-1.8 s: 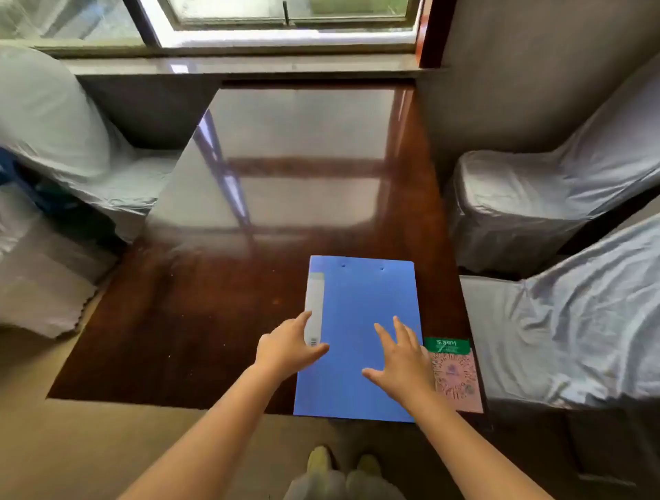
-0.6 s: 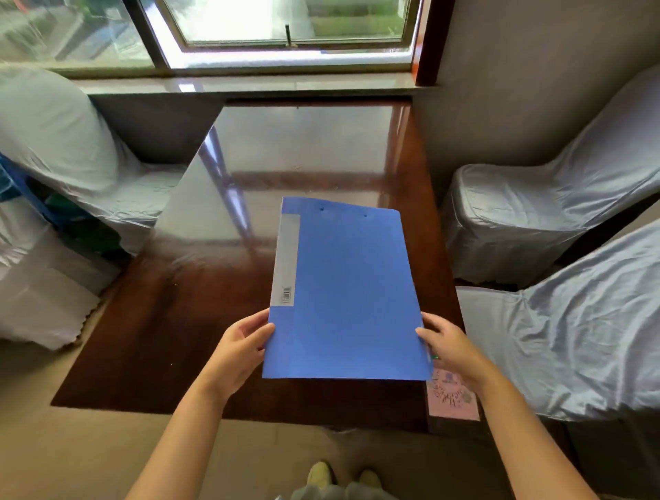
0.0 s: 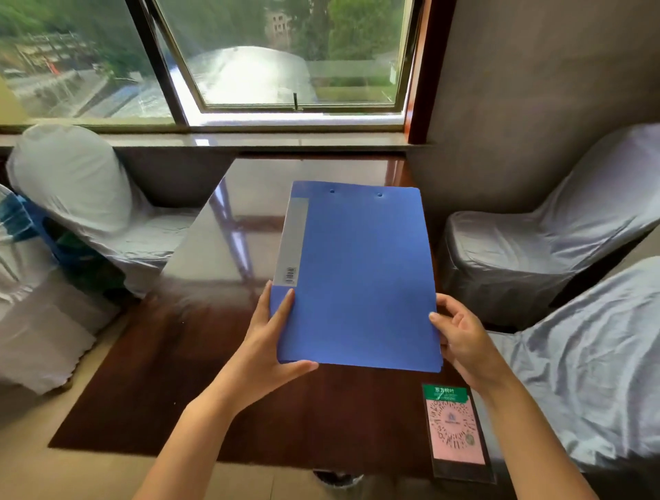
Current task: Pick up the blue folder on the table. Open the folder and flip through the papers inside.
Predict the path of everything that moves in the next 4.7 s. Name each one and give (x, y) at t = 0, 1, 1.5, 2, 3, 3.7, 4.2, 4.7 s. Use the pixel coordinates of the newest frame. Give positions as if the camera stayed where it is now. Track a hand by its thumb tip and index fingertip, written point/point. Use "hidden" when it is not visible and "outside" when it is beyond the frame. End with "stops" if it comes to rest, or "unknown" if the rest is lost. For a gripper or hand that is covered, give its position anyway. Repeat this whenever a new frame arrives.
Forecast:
blue folder: (358, 274) (310, 261) (308, 252) (302, 244) (314, 246) stops
clipped bunch of paper menu sheets: hidden (395, 264) (397, 248) (393, 226) (358, 242) (353, 244) (336, 242) (337, 245)
left hand: (314, 366)/(286, 283) (299, 340)/(302, 327) (305, 346)/(309, 333) (308, 344)/(300, 317) (296, 344)/(293, 313) (303, 348)/(297, 324) (305, 345)/(309, 317) (306, 349)/(302, 322)
right hand: (426, 311)/(415, 297) (454, 317)/(462, 286) (463, 316)/(490, 262) (398, 291)/(416, 256) (472, 326)/(463, 292) (482, 268)/(467, 243) (286, 329)/(280, 282) (470, 307)/(492, 257)

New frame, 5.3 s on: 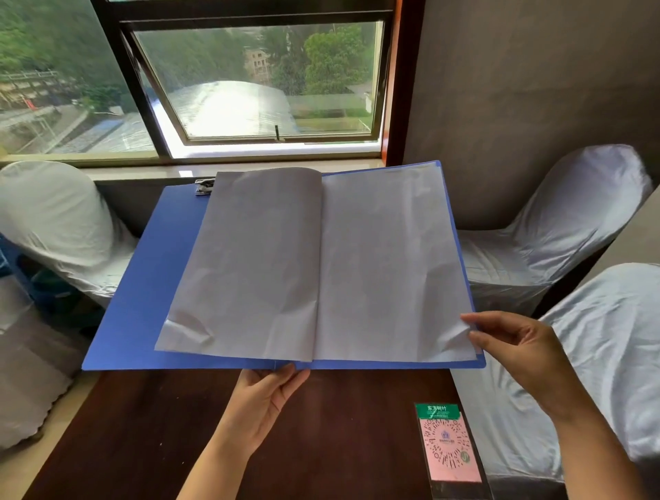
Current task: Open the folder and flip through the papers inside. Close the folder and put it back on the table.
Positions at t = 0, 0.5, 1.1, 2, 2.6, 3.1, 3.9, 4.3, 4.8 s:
blue folder: (304, 271) (298, 274) (303, 277) (301, 280) (300, 283) (340, 293) (357, 329) (347, 386) (345, 390)
clipped bunch of paper menu sheets: (322, 268) (315, 268) (323, 271) (316, 275) (321, 280) (356, 293) hidden hidden hidden
left hand: (290, 370)/(286, 341) (289, 373)/(285, 345) (300, 373)/(293, 339) (289, 372)/(281, 338) (290, 370)/(288, 345) (286, 347)/(297, 342) (283, 364)/(297, 371) (288, 436)/(296, 433) (297, 444)/(281, 413)
right hand: (467, 335)/(461, 317) (453, 318)/(454, 314) (348, 323)/(329, 314) (442, 314)/(442, 293) (436, 333)/(438, 299) (425, 340)/(425, 304) (425, 362)/(421, 360) (407, 419)/(413, 423) (403, 441)/(414, 416)

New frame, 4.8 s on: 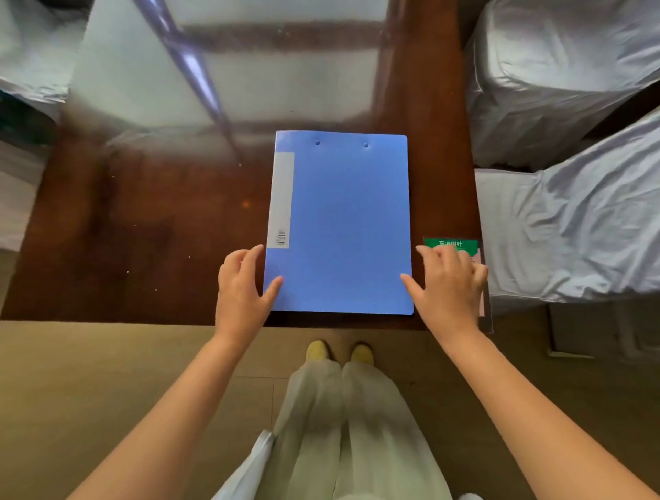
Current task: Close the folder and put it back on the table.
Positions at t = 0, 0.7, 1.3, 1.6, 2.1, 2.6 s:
blue folder: (339, 222) (346, 229) (349, 235) stops
left hand: (279, 277)/(259, 246) (300, 335)/(306, 296) (297, 335)/(307, 302) stops
right hand: (403, 278)/(421, 253) (395, 336)/(395, 294) (403, 337)/(403, 302) (408, 336)/(404, 302) stops

